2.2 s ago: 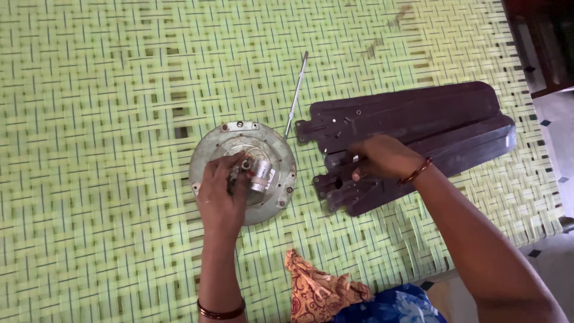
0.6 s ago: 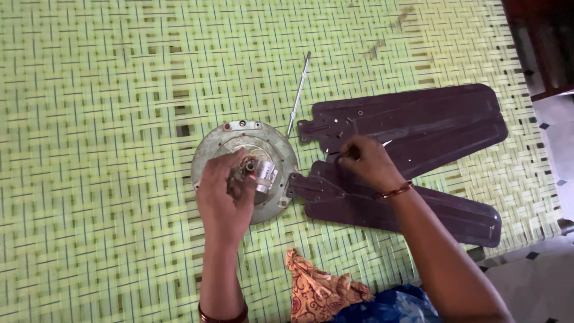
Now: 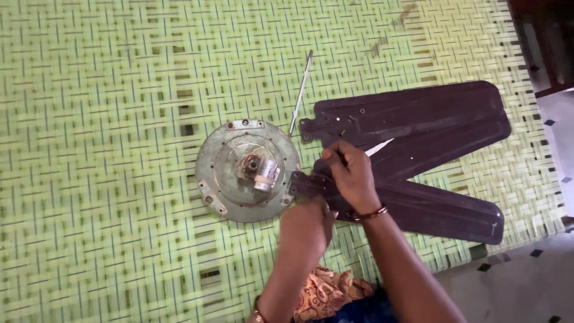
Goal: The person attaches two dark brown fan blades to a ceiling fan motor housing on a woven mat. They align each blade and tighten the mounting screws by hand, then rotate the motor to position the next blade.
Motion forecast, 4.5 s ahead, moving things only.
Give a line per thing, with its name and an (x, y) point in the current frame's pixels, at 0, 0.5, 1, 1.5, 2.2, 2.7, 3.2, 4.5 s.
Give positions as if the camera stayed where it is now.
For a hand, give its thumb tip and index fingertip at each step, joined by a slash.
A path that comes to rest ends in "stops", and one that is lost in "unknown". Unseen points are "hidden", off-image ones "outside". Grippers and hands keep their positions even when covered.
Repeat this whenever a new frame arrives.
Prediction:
small black-handled screwdriver: (341, 159) (325, 166) (319, 174) (317, 177) hidden hidden hidden hidden
left hand: (334, 213)/(324, 214) (335, 220)/(311, 211) (313, 204)/(310, 199) (315, 206)/(315, 205) (314, 211)/(318, 206) (315, 212)/(315, 203) (315, 213)/(306, 213) (300, 206)/(295, 185)
right hand: (325, 150)/(327, 155) (308, 163)/(311, 159) (305, 174)/(304, 166) (305, 176)/(301, 169) (305, 180)/(299, 173) (301, 179)/(302, 175) (303, 180)/(298, 173) (306, 180)/(298, 174)

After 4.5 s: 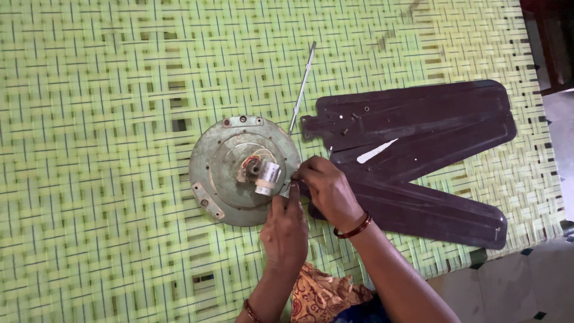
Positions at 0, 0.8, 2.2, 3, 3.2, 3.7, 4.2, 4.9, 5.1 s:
small black-handled screwdriver: hidden hidden hidden hidden hidden hidden (312, 215) (315, 175) (308, 179)
left hand: (298, 206)/(294, 184) (302, 204)/(294, 185) (301, 204)/(295, 183) (303, 203)/(295, 183) (304, 203)/(295, 185) (297, 202)/(293, 185) (286, 210)/(289, 180) (303, 200)/(297, 193) (314, 215)/(303, 217)
right hand: (306, 178)/(297, 172) (301, 185)/(297, 176) (304, 181)/(301, 173) (300, 181)/(298, 174) (302, 183)/(299, 174) (305, 182)/(299, 171) (308, 231)/(305, 221) (305, 182)/(312, 170) (299, 183)/(302, 175)

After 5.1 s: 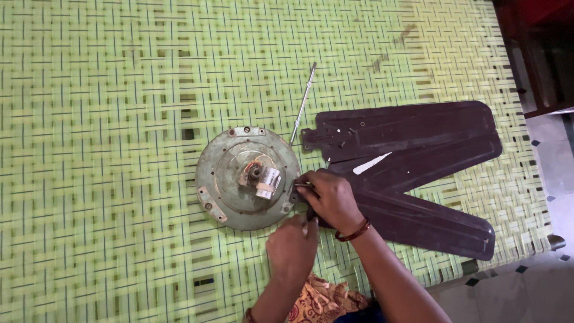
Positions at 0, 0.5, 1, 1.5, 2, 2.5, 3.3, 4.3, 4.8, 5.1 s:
dark brown fan blade: (399, 218) (401, 217) (402, 219) (402, 219) (402, 220) (402, 219) (400, 219) (399, 217) (387, 206) (376, 203)
small black-handled screwdriver: (307, 186) (303, 190) (304, 189) (307, 182) (307, 183) (306, 181) (306, 185) (318, 176) (317, 169) (314, 170)
left hand: (312, 221)/(302, 223) (316, 215)/(321, 215) (320, 217)/(326, 215) (318, 214)/(324, 212) (317, 215)/(323, 215) (316, 215)/(321, 214) (303, 205)/(297, 194) (297, 200)/(293, 184) (294, 193)/(295, 177) (287, 193)/(292, 174)
right hand: (299, 189)/(301, 181) (302, 186)/(301, 180) (305, 185)/(303, 177) (304, 184)/(303, 176) (304, 184)/(302, 177) (301, 184)/(304, 178) (303, 185)/(306, 179) (310, 183)/(314, 169) (316, 173)/(314, 163) (312, 170)/(314, 163)

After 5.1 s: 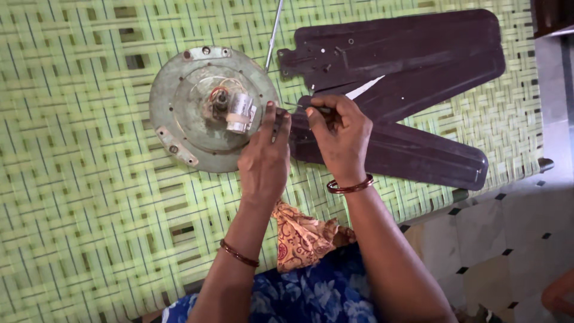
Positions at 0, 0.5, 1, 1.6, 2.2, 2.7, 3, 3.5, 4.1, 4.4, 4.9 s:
dark brown fan blade: (387, 151) (388, 148) (383, 149) (380, 153) (380, 155) (379, 154) (374, 152) (375, 153) (385, 159) (383, 158) (383, 149)
small black-handled screwdriver: (314, 109) (315, 103) (308, 105) (301, 111) (300, 113) (295, 112) (294, 114) (295, 114) (299, 113) (295, 113) (292, 115)
left hand: (280, 139)/(286, 115) (281, 138)/(284, 109) (278, 137)/(280, 110) (281, 144)/(283, 115) (280, 144)/(281, 118) (281, 141)/(282, 122) (283, 145)/(285, 132) (314, 164)/(295, 160) (307, 152)/(309, 152) (305, 148)/(311, 149) (305, 150)/(310, 147)
right hand: (311, 110)/(314, 101) (315, 105)/(315, 98) (299, 108)/(304, 101) (294, 113)/(300, 106) (295, 115)/(299, 108) (292, 112)/(293, 107) (292, 118)/(292, 110) stops

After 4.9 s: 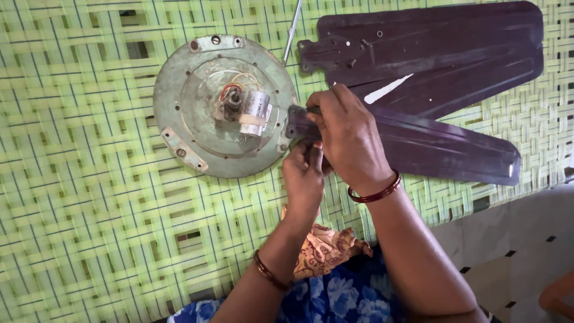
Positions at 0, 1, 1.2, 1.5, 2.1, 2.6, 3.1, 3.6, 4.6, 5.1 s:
right hand: (315, 115)/(315, 105) (305, 113)/(314, 108) (310, 111)/(317, 105) (307, 113)/(311, 105) (304, 112)/(305, 105) (302, 113)/(301, 108) (302, 115)/(300, 110) (307, 116)/(298, 107) (303, 121)/(291, 116) (304, 116)/(302, 109)

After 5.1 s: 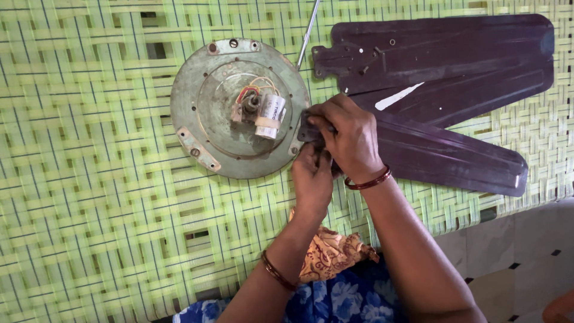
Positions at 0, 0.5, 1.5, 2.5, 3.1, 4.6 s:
right hand: (315, 118)/(312, 112) (318, 121)/(309, 111) (314, 121)/(308, 109) (309, 118)/(313, 112) (306, 124)/(317, 104) (357, 98)/(358, 84)

